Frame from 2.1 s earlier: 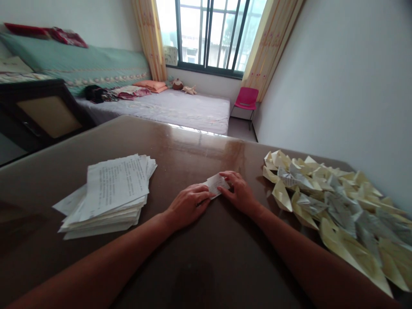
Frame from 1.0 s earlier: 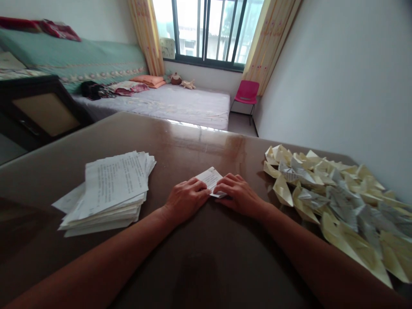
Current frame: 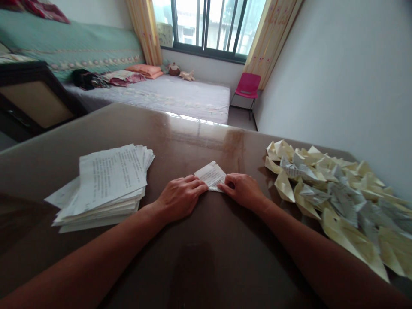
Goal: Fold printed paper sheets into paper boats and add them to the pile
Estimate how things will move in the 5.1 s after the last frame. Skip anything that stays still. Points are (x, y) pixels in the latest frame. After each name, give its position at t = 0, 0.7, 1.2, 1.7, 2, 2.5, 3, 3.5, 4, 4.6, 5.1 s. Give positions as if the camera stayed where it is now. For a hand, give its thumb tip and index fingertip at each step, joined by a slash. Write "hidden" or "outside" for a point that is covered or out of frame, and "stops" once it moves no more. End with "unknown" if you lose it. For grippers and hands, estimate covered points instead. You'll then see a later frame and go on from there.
left hand: (201, 193)/(209, 190) (204, 196)/(215, 190) (204, 198)/(216, 191) (202, 187)/(206, 174) (203, 191)/(210, 181) (205, 198)/(214, 195) (209, 185)/(209, 178) (209, 182)/(211, 172) (208, 179)/(211, 172) (208, 178)/(211, 172) (209, 178)/(211, 177)
right hand: (220, 185)/(228, 190) (220, 184)/(228, 189) (229, 198)/(223, 195) (226, 191)/(222, 189) (229, 185)/(222, 182) (224, 186)/(218, 186) (225, 191)/(219, 192) (223, 198)/(218, 193) stops

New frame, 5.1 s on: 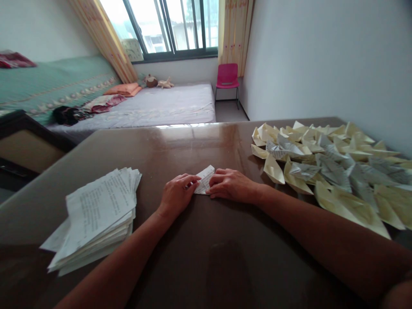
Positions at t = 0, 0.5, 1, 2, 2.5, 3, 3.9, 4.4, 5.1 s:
folded white printed paper: (203, 181) (202, 181) (199, 181) (198, 190) (203, 196) stops
left hand: (197, 183)/(200, 181) (196, 198)/(204, 190) (197, 207)/(207, 192) (201, 201)/(207, 189) (191, 205)/(200, 190) (197, 208)/(200, 194) (203, 211)/(203, 198) unknown
right hand: (212, 199)/(207, 196) (211, 197)/(211, 196) (212, 193)/(208, 190) (213, 186)/(206, 182) (208, 184)/(205, 182) (209, 205)/(205, 194) (216, 197)/(216, 196) (214, 202)/(214, 203) (218, 199)/(219, 199)

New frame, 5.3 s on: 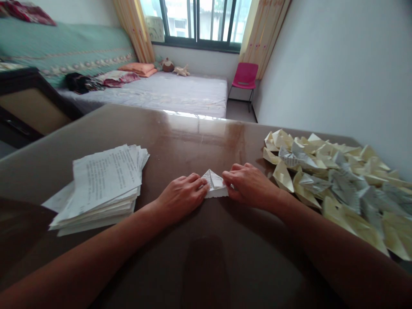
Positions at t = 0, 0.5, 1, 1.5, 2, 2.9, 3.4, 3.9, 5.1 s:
folded white printed paper: (213, 185) (212, 184) (211, 185) (213, 183) (213, 184) (212, 186) (206, 181) (208, 164) (214, 173)
left hand: (205, 195)/(209, 189) (207, 192)/(208, 190) (203, 181)/(204, 178) (212, 199)/(216, 190) (205, 197)/(209, 190) (202, 189)/(194, 191) (207, 181)/(202, 177) (203, 174)/(194, 155) (201, 173)/(204, 167)
right hand: (227, 187)/(228, 186) (219, 190)/(220, 192) (220, 181)/(224, 182) (221, 181)/(223, 180) (230, 197)/(228, 198) (221, 186)/(222, 180) (215, 178)/(218, 167) (222, 172)/(222, 172) (230, 174)/(227, 170)

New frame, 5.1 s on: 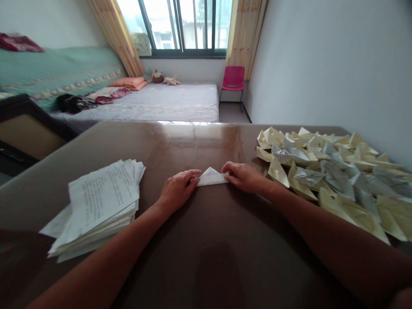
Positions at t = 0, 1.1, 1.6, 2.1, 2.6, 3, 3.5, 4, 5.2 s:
left hand: (198, 179)/(200, 173) (201, 192)/(213, 183) (200, 191)/(208, 186) (203, 186)/(208, 169) (199, 180)/(201, 167) (207, 188)/(214, 184) (211, 182)/(213, 181) (211, 183)/(211, 183) (214, 184)/(217, 176)
right hand: (227, 176)/(223, 173) (229, 188)/(226, 188) (224, 175)/(227, 171) (217, 182)/(217, 180) (218, 178)/(216, 177) (221, 177)/(219, 175) (220, 181)/(219, 181) (223, 175)/(228, 184) (220, 179)/(221, 181)

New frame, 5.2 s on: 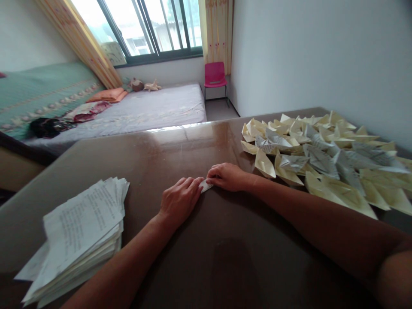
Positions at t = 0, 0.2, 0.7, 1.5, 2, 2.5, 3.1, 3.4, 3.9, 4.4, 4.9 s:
folded white printed paper: (203, 186) (203, 186) (202, 185) (192, 196) (189, 194) (188, 193) (188, 196) (190, 196) (200, 182) (203, 181) (200, 180)
left hand: (201, 189)/(203, 180) (201, 187)/(203, 176) (200, 193)/(209, 190) (202, 188)/(196, 186) (197, 181)/(193, 183) (197, 183)/(192, 181) (199, 185)/(199, 183) (200, 185)/(200, 187) (205, 195)/(211, 186) (217, 204)/(209, 191) (199, 191)/(199, 188)
right hand: (207, 182)/(210, 184) (205, 182)/(211, 181) (209, 182)/(209, 178) (208, 186)/(207, 185) (207, 181)/(205, 182) (210, 181)/(203, 181) (204, 184)/(204, 185) (205, 187)/(209, 189) (211, 181)/(218, 185) (209, 173)/(211, 175) (210, 195)/(203, 201)

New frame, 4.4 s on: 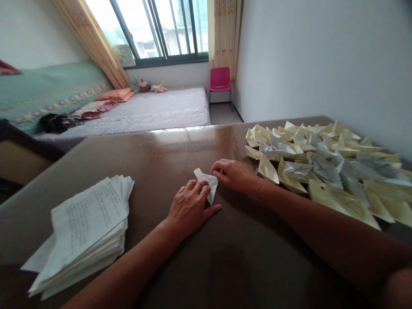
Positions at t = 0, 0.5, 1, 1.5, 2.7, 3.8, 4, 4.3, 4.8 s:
folded white printed paper: (207, 184) (204, 182) (204, 180) (204, 181) (203, 183) (204, 181) (203, 182) (199, 180) (206, 180)
left hand: (220, 206)/(212, 193) (202, 193)/(203, 189) (203, 188)/(203, 182) (207, 186)/(206, 182) (200, 186)/(209, 178) (203, 189)/(212, 182) (207, 192)/(212, 183) (201, 190)/(207, 180) (199, 185)/(203, 182)
right hand: (214, 175)/(215, 177) (214, 198)/(206, 203) (215, 171)/(211, 171) (220, 179)/(216, 179) (218, 177)/(214, 176) (212, 176)/(210, 172) (215, 179)/(212, 180) (218, 178)/(211, 181) (212, 179)/(209, 181)

